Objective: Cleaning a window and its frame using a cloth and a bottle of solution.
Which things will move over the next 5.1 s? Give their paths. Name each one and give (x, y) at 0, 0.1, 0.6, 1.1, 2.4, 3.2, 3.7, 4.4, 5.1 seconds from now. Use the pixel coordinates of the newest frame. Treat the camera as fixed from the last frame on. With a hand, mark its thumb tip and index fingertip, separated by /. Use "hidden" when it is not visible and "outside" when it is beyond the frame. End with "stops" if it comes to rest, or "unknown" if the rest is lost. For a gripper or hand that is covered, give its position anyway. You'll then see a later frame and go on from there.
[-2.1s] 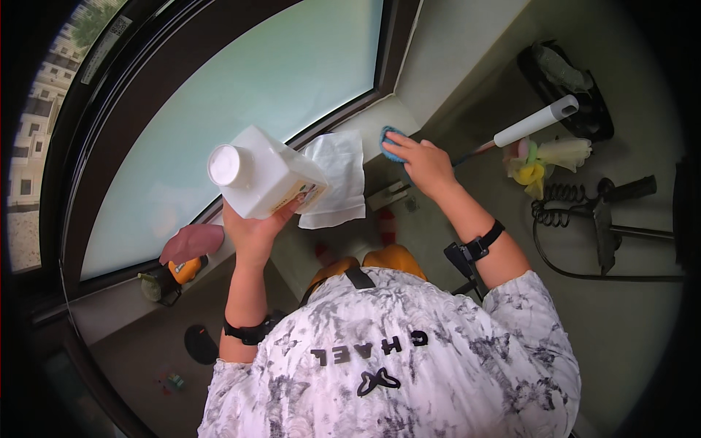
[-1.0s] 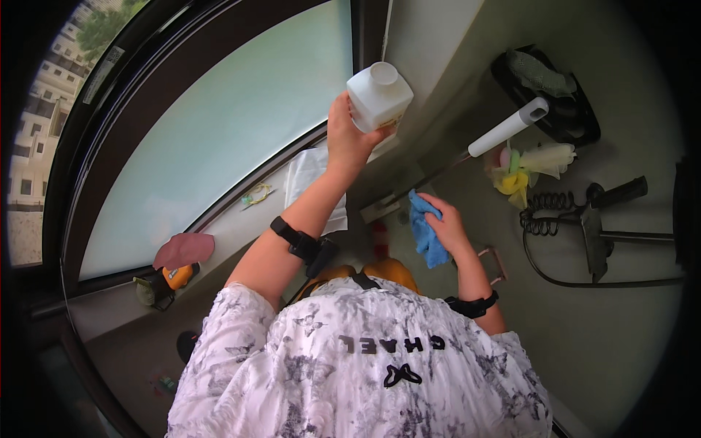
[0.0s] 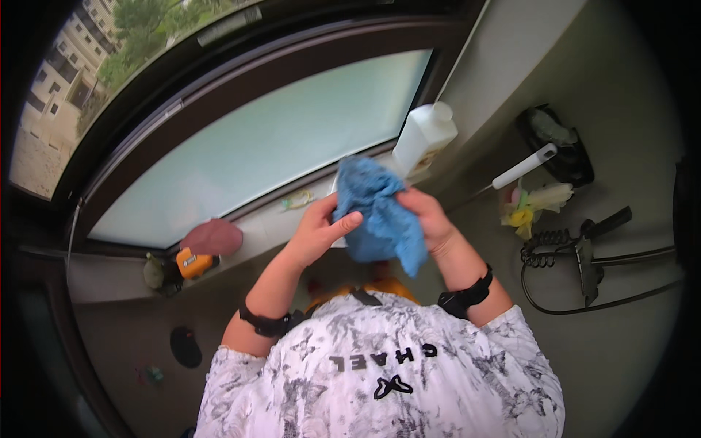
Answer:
blue cleaning cloth: (378, 211) (362, 211) (393, 179) (446, 16) (394, 11) (618, 37) (598, 9) outside (566, 20)
left hand: (359, 216)/(362, 202) (337, 202)/(342, 199) (371, 208)/(401, 184) (78, 156)/(71, 146) (85, 163)/(81, 142) (83, 169)/(79, 153) (87, 168)/(85, 157) (93, 157)/(93, 148) (88, 163)/(89, 154)
right hand: (397, 193)/(370, 180) (382, 193)/(355, 177) (400, 180)/(353, 183) (458, 19)/outside (391, 16)/(405, 15) unknown

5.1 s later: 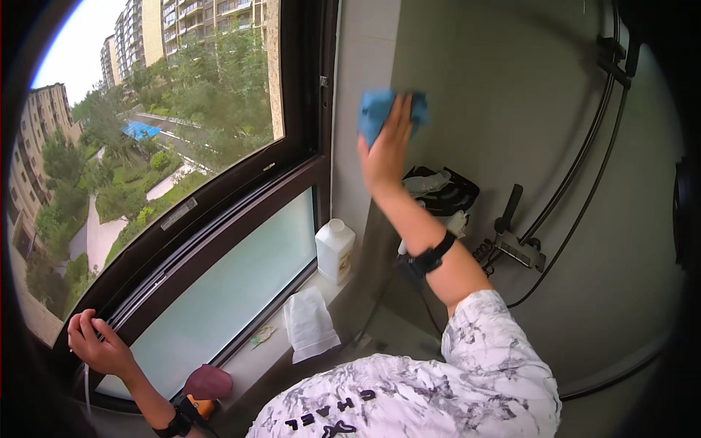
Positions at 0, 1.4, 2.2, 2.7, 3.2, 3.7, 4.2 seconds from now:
blue cleaning cloth: (389, 112) (375, 222) (360, 274) (371, 307) (357, 315) (329, 337) (355, 308)
left hand: (88, 321)/(86, 312) (74, 328)/(74, 319) (76, 321)/(77, 313) (77, 323)/(68, 322) (270, 344)/(262, 328) (309, 342)/(318, 347) (359, 338)/(364, 319)
right hand: (363, 131)/(403, 96) (356, 231)/(381, 205) (348, 276)/(354, 271) (387, 276)/(357, 288) (382, 278)/(349, 294) (346, 321)/(325, 329) (367, 318)/(355, 329)

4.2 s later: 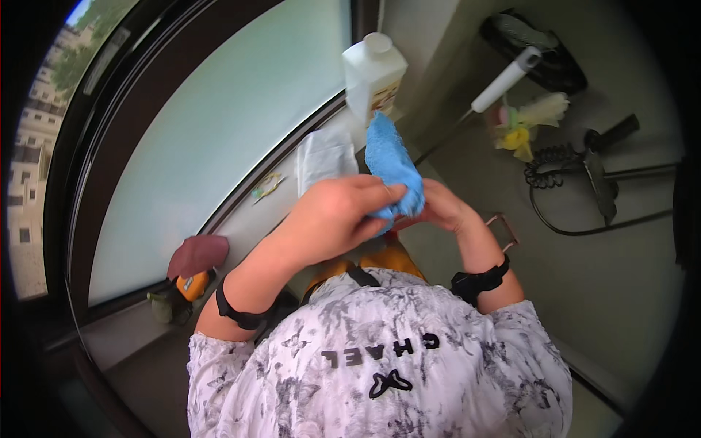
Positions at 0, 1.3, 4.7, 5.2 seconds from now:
left hand: (386, 222)/(401, 195) (81, 156)/(62, 146) (62, 192)/(51, 177) (63, 198)/(52, 185)

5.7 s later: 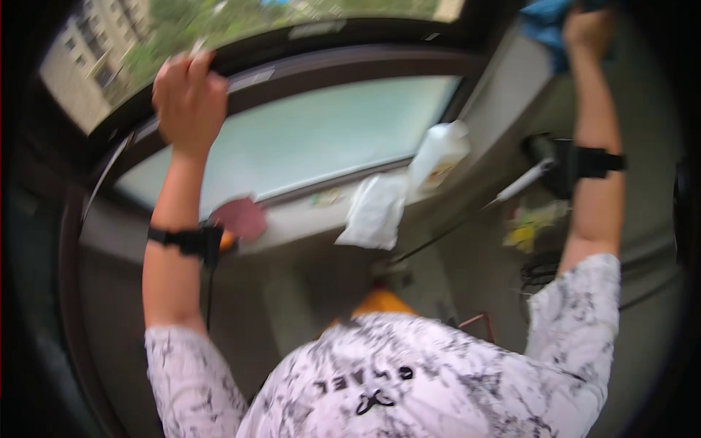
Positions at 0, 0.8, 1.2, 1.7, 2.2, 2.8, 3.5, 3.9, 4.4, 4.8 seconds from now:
blue cleaning cloth: (553, 27) hidden (540, 63) (457, 151) (187, 335) hidden hidden (35, 221) (86, 366) hidden
left hand: (199, 77)/(202, 55) (191, 93)/(192, 71) (194, 87)/(195, 66) (229, 143)/(232, 110) (145, 343)/(146, 288) unknown

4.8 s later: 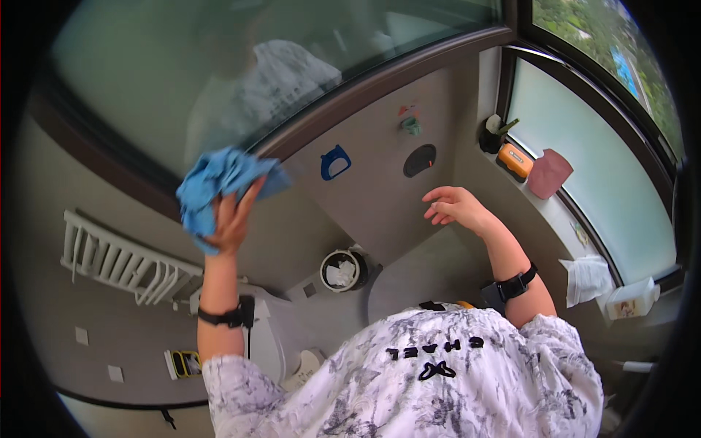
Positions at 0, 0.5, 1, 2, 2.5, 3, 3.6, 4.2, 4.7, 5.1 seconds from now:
blue cleaning cloth: (221, 188) (278, 143) (469, 29) (485, 14) (510, 51) (511, 49) (502, 110) (485, 176) (506, 200) (503, 194)
left hand: (241, 193)/(257, 172) (296, 155)/(315, 123) (472, 50)/(499, 38) (504, 11)/outside (525, 40)/(532, 30) (513, 46)/(526, 42) (483, 82)/(488, 75) (465, 153)/(485, 152) (475, 175)/(498, 176) (480, 175)/(487, 179)
right hand: (437, 205)/(427, 199) (473, 189)/(464, 185) (526, 178)/(516, 174) (536, 204)/(527, 198) (532, 207)/(523, 202) (536, 212)/(528, 206) (530, 209)/(521, 204) (545, 182)/(537, 178) (531, 194)/(533, 189) (518, 192)/(520, 186)

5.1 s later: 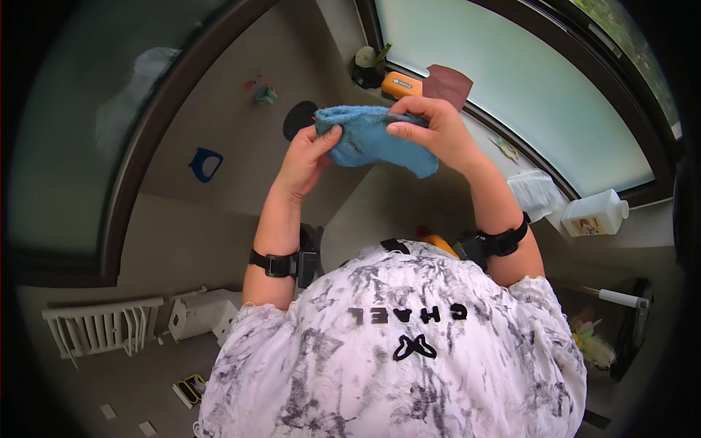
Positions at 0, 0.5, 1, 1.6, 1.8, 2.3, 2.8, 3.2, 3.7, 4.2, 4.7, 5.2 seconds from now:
blue cleaning cloth: (372, 138) (363, 170) (390, 110) (383, 130) (372, 124) (384, 36) (166, 93) (32, 288) hidden hidden hidden outside
left hand: (336, 126)/(351, 125) (331, 139)/(346, 142) (391, 177)/(411, 139) (162, 216)/(135, 211) (111, 287)/(96, 317) (70, 283)/(78, 260) (78, 292)/(81, 265) (84, 293)/(79, 268) (85, 286)/(82, 281) (89, 322)/(91, 307) unknown
right hand: (388, 132)/(393, 123) (381, 157)/(379, 140) (398, 108)/(376, 117) (405, 94)/(363, 100) (392, 93)/(356, 100) (376, 33)/(363, 21) (169, 126)/(151, 81) unknown

